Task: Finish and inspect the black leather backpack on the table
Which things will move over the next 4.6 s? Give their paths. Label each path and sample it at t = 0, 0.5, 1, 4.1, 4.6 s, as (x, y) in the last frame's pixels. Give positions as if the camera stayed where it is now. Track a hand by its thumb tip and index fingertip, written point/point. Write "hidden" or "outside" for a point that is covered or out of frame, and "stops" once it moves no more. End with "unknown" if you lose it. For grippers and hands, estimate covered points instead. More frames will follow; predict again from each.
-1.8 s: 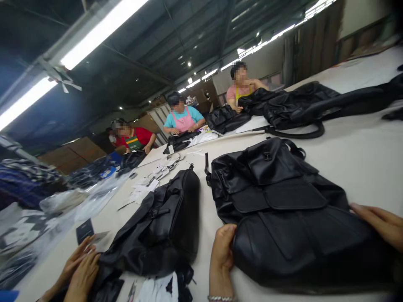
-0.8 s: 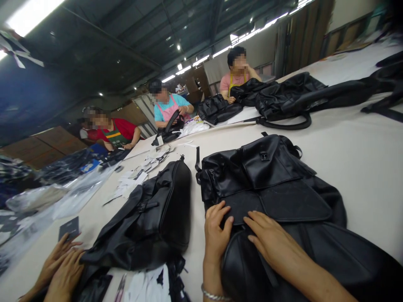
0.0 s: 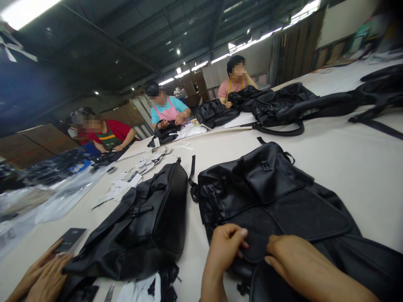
left hand: (245, 230)/(247, 236) (230, 215)/(227, 207) (226, 215)/(225, 205) (255, 249)/(254, 239) (243, 289)/(220, 265)
right hand: (272, 254)/(271, 261) (273, 251)/(264, 245) (268, 243)/(259, 234) unknown

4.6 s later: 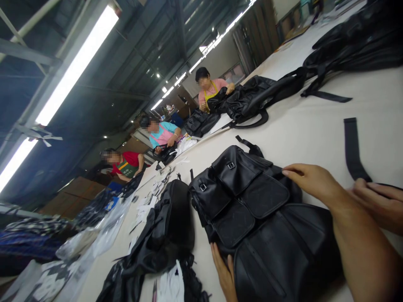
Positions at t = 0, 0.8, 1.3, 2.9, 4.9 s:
black leather backpack: (257, 220) (253, 218) (269, 220) (272, 214) (286, 273)
left hand: (230, 255)/(216, 246) (231, 259)/(217, 246) (238, 261)/(226, 243) (238, 269)/(229, 247) outside
right hand: (283, 173)/(282, 174) (243, 169)/(244, 171) (270, 156)/(259, 154) outside outside

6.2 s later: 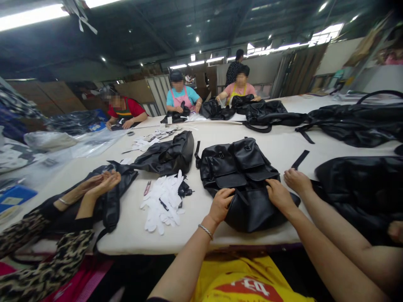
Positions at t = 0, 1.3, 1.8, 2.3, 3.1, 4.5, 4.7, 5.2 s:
left hand: (234, 202)/(238, 197) (227, 201)/(228, 195) (237, 194)/(240, 193) (238, 191)/(237, 191) (247, 183)/(253, 178) (257, 175)/(255, 178) (253, 174)/(251, 177) (257, 194)/(253, 184)

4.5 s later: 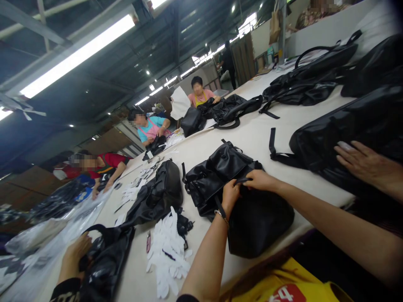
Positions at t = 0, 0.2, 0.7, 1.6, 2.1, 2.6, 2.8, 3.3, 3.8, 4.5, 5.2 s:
left hand: (240, 182)/(242, 184) (237, 182)/(238, 185) (250, 200)/(244, 191) (246, 191)/(245, 191) (249, 192)/(247, 189) (250, 192)/(245, 190) (250, 195)/(245, 191) (246, 189)/(241, 187) (236, 177)/(229, 176) (233, 205)/(235, 195) (224, 220)/(232, 213)
right hand: (242, 185)/(248, 188) (246, 155)/(233, 162) (258, 194)/(255, 195) (248, 200)/(244, 197) unknown

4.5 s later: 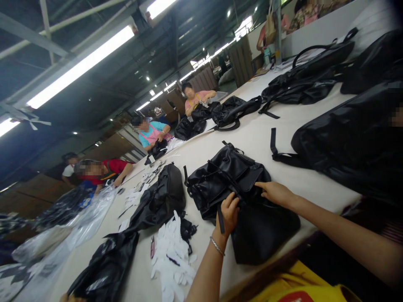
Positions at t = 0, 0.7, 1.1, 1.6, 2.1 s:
left hand: (236, 207)/(237, 196) (227, 222)/(235, 215) (223, 223)/(228, 211) (163, 232)/(167, 232) (226, 242)/(226, 229)
right hand: (262, 195)/(253, 186) (265, 191)/(264, 187) (266, 192)/(267, 190) (280, 185)/(286, 186) unknown

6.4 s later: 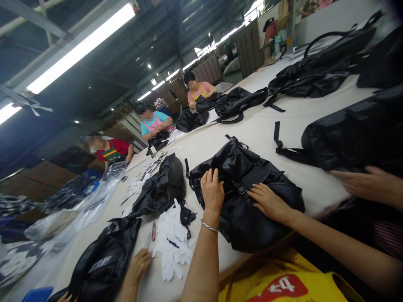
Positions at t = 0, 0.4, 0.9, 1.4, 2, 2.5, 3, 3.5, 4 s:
black leather backpack: (244, 191) (245, 193) (243, 192) (240, 194) (242, 195) (243, 199) (243, 197) (245, 199) (257, 192)
left hand: (220, 184)/(218, 174) (208, 189)/(208, 184) (231, 222)/(228, 217) (233, 235)/(234, 231) (233, 246)/(228, 231) (229, 244)/(227, 229) (222, 243)/(222, 225) (219, 232)/(223, 220) (245, 210)/(239, 206)
right hand: (256, 203)/(248, 194) (243, 207)/(237, 202) (287, 192)/(289, 184) (290, 187)/(291, 193) (285, 200)/(277, 190) (280, 207)/(273, 194) (305, 208)/(303, 204) (299, 224)/(296, 222) (310, 227)/(299, 222)

